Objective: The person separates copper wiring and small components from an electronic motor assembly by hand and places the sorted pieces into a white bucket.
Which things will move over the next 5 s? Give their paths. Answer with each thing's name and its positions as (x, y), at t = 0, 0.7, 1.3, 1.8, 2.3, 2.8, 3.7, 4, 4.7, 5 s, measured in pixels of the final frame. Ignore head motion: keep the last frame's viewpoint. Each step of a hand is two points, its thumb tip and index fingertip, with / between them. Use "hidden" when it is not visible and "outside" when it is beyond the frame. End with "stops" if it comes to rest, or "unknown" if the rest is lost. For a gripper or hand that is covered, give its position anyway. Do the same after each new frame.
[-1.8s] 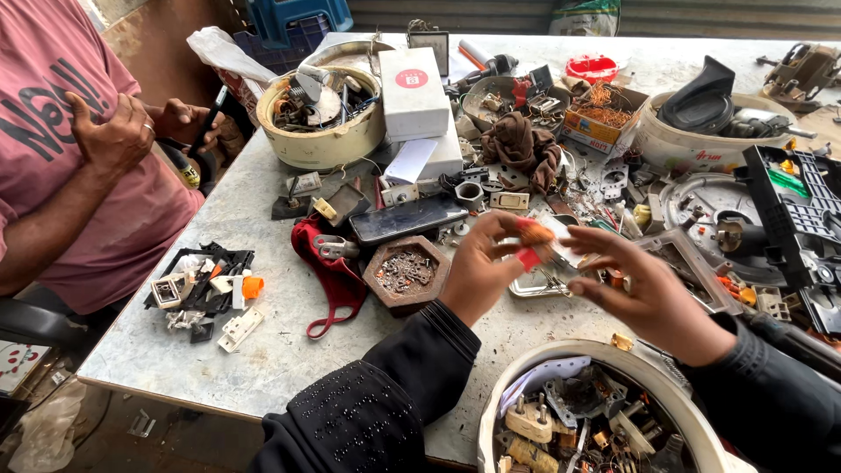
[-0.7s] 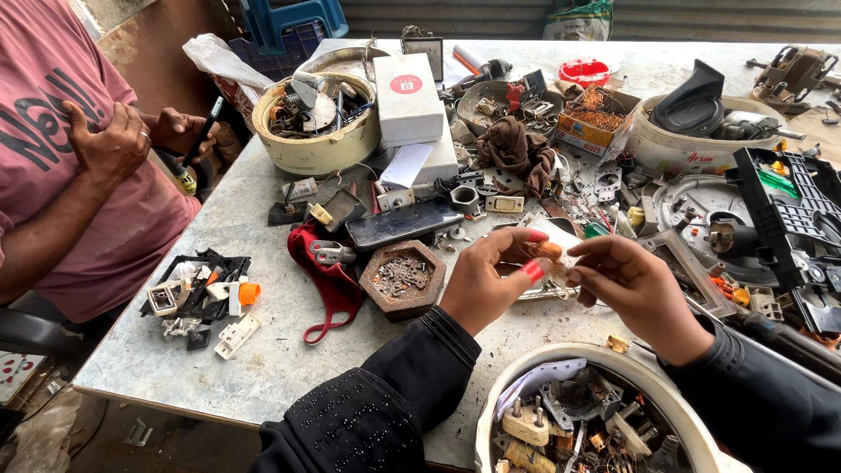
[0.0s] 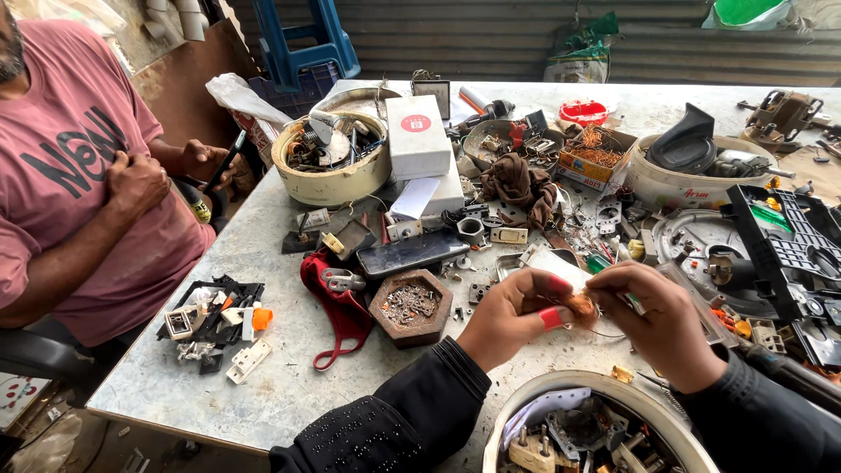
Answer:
copper wire coil: (580, 307) (555, 282) (530, 288) (527, 288) (515, 267) stops
small brass component: (622, 374) (622, 374) (622, 374) (622, 374) (617, 359) (589, 335) (594, 336) (582, 328) (553, 312) (562, 312)
left hand: (563, 315)/(569, 287) (544, 291)/(552, 265) (521, 295)/(522, 269) (529, 303)/(528, 259) (522, 307)/(531, 302) (547, 353)/(564, 328) (545, 328)/(560, 293) (543, 324)/(557, 291) (533, 298)/(545, 274) (521, 312)/(516, 296)
right hand: (598, 298)/(593, 283) (593, 318)/(572, 269) (583, 318)/(561, 294) (633, 343)/(618, 323) (643, 406)/(631, 406) (611, 332)/(591, 314) (599, 346)/(582, 321) (587, 320)/(583, 304) (557, 332)/(552, 305) (561, 337)/(561, 292)

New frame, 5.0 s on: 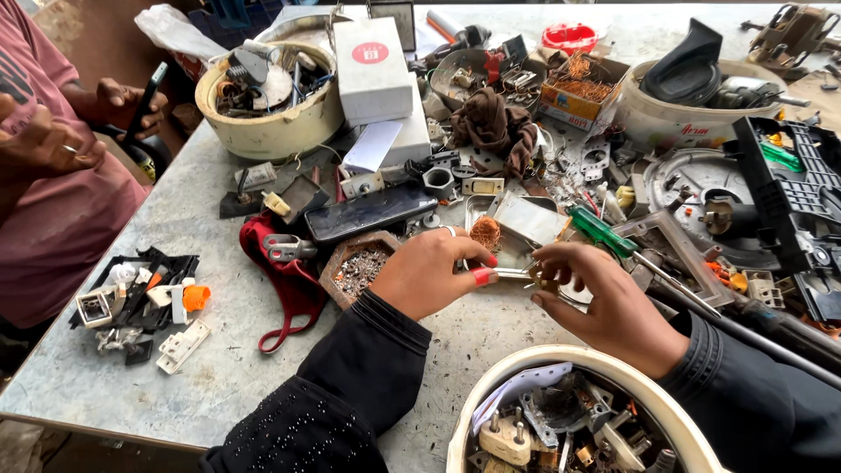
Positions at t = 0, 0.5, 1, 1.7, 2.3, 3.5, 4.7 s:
copper wire coil: (485, 233) (485, 233) (485, 233) (496, 247) (528, 272) (518, 252) (512, 267)
small brass component: (541, 277) (541, 300) stops
left hand: (495, 282)/(490, 263) (493, 284)/(485, 277) (497, 281)/(498, 269) (488, 261)/(494, 232) (507, 284)/(534, 253) (511, 256)/(512, 244) (526, 261)/(521, 233)
right hand: (539, 306)/(538, 257) (518, 316)/(510, 281) (532, 292)/(522, 276) (539, 276)/(534, 263) (543, 273)/(539, 258) (543, 272)/(532, 255) (534, 287)/(536, 274)

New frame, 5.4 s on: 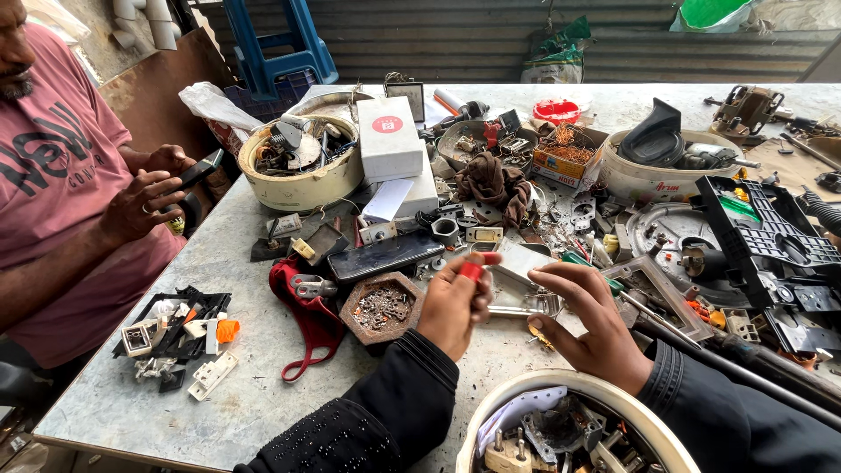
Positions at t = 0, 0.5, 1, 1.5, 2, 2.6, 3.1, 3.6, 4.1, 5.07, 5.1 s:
copper wire coil: hidden hidden (508, 281) hidden hidden (493, 293) (493, 293) hidden hidden hidden hidden
small brass component: (540, 334) (540, 334) (540, 334) (540, 334) (540, 334) (556, 330) (535, 321) (526, 326) (529, 301) (523, 308) (523, 308)
left hand: (472, 258)/(496, 266) (434, 243)/(451, 289) (489, 268)/(496, 255) (500, 284)/(509, 260) (494, 277)/(502, 259) (476, 363)/(458, 341) (456, 309)/(463, 306) (518, 321)/(515, 304) (515, 315)/(519, 301) (515, 312)/(521, 289) (514, 312)/(521, 289)
right hand: (534, 322)/(534, 275) (532, 312)/(527, 282) (530, 325)/(511, 307) (536, 329)/(514, 304) (550, 314)/(530, 292) (544, 338)/(549, 317) (546, 330)/(530, 305) (540, 325)/(528, 311) (546, 314)/(542, 305) (545, 316)/(537, 299) (545, 316)/(537, 299)

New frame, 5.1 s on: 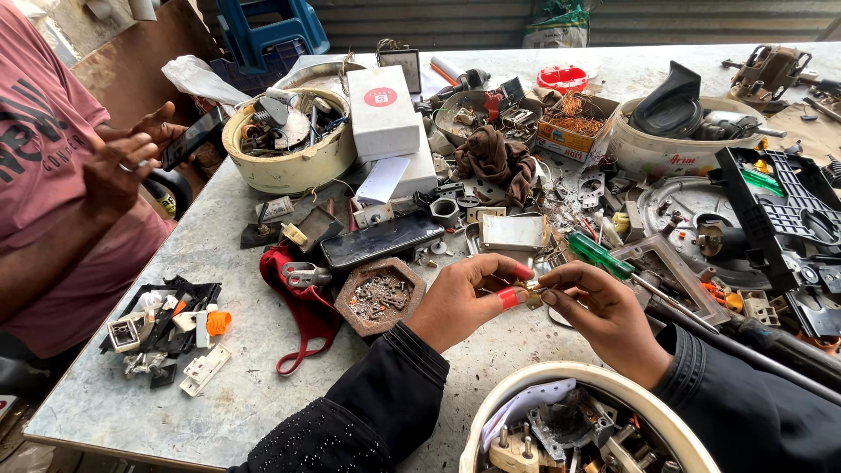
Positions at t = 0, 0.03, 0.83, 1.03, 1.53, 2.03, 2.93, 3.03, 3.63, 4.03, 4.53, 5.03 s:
small brass component: (528, 293) (528, 293) (531, 306) (534, 307) (533, 303) (526, 294) (525, 295) (524, 294) (517, 294) (529, 298) (539, 312) (525, 287)
left hand: (520, 299)/(526, 274) (519, 299)/(526, 274) (522, 308)/(532, 287) (522, 304)/(534, 286) (514, 295)/(527, 279) (512, 291)/(522, 269) (519, 299)/(527, 272) (518, 299)/(527, 273) (512, 297)/(521, 272) (518, 304)/(525, 275) (526, 319)/(532, 306) (512, 300)/(524, 279)
right hand: (551, 301)/(543, 283) (551, 301)/(543, 283) (554, 300)/(542, 297) (551, 294)/(540, 298) (552, 292)/(537, 286) (552, 294)/(538, 276) (548, 303)/(539, 292) (551, 299)/(539, 293) (550, 302)/(531, 295) (557, 294)/(540, 289) (550, 296)/(541, 309) (551, 298)/(543, 269)

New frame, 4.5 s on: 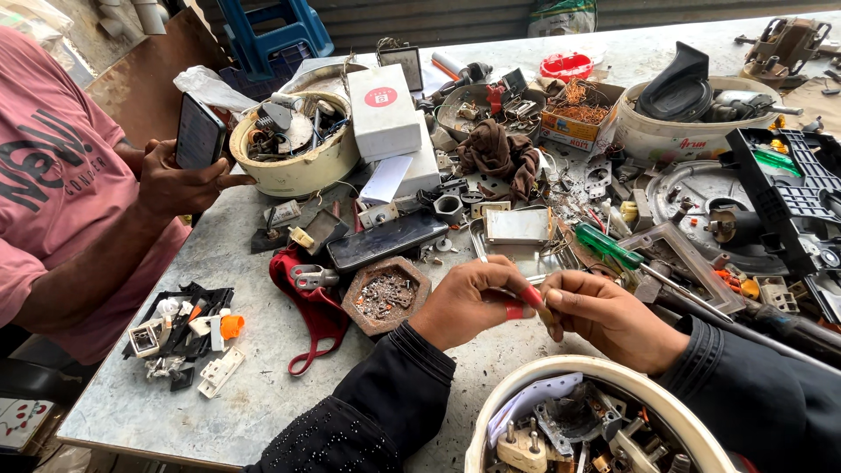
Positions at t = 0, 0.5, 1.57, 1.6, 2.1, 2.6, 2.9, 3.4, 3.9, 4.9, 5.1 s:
small brass component: (543, 309) (528, 284) (508, 264) (510, 265) (517, 295) (505, 309) (494, 305) (476, 263) (452, 227) hidden hidden
flat silver metal casing: (518, 226) (518, 226) (518, 226) (518, 226) (518, 226) (518, 226) (518, 226) (518, 226) (523, 248) (469, 220) (470, 216)
left hand: (530, 316)/(535, 302) (515, 297)/(526, 275) (498, 261)/(503, 243) (499, 262)/(505, 244) (505, 293)/(522, 276) (497, 301)/(510, 289) (487, 300)/(501, 286) (472, 267)/(492, 245) (448, 239)/(453, 213) (442, 226)/(449, 226) (441, 225)/(448, 223)
right hand: (554, 292)/(545, 305) (555, 294)/(546, 265) (558, 282)/(549, 261) (554, 287)/(547, 262) (577, 271)/(557, 259) (581, 253)/(562, 229) (563, 270)/(553, 242) (615, 232)/(591, 223) (557, 273)/(545, 253) (532, 302)/(530, 282) (536, 313)/(528, 302)

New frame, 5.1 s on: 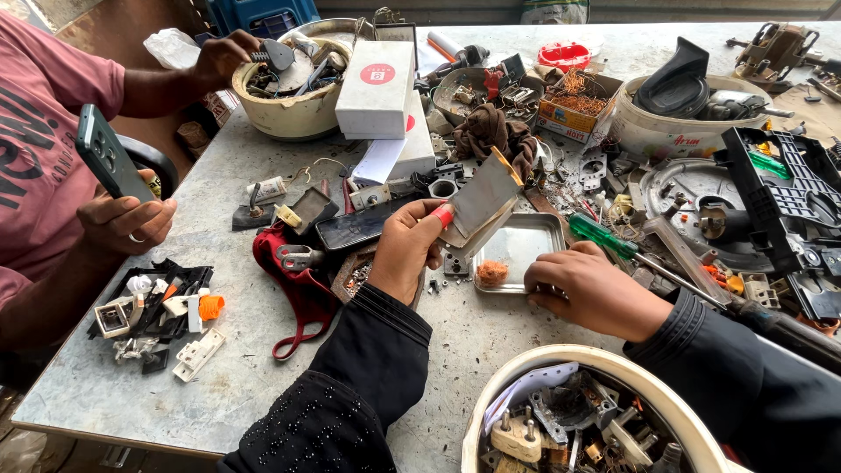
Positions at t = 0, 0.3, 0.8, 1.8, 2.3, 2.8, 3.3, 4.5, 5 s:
small brass component: hidden hidden hidden (510, 244) (531, 248) (525, 248) (511, 267) hidden hidden
flat silver metal casing: (481, 201) (485, 202) (517, 228) (517, 212) stops
left hand: (446, 210)/(452, 208) (449, 211)/(457, 210) (480, 231)/(476, 221) (499, 251)/(514, 222) (515, 257)/(522, 230) (502, 258)/(520, 230) (499, 277)/(509, 240) (518, 275)/(514, 266) (501, 257)/(497, 252)
right hand: (536, 303)/(528, 292) (534, 311)/(509, 292) (535, 312)/(541, 298) (544, 262)/(534, 238) (559, 248)/(552, 241) (541, 265)/(537, 246) (528, 261)/(532, 255) outside unknown

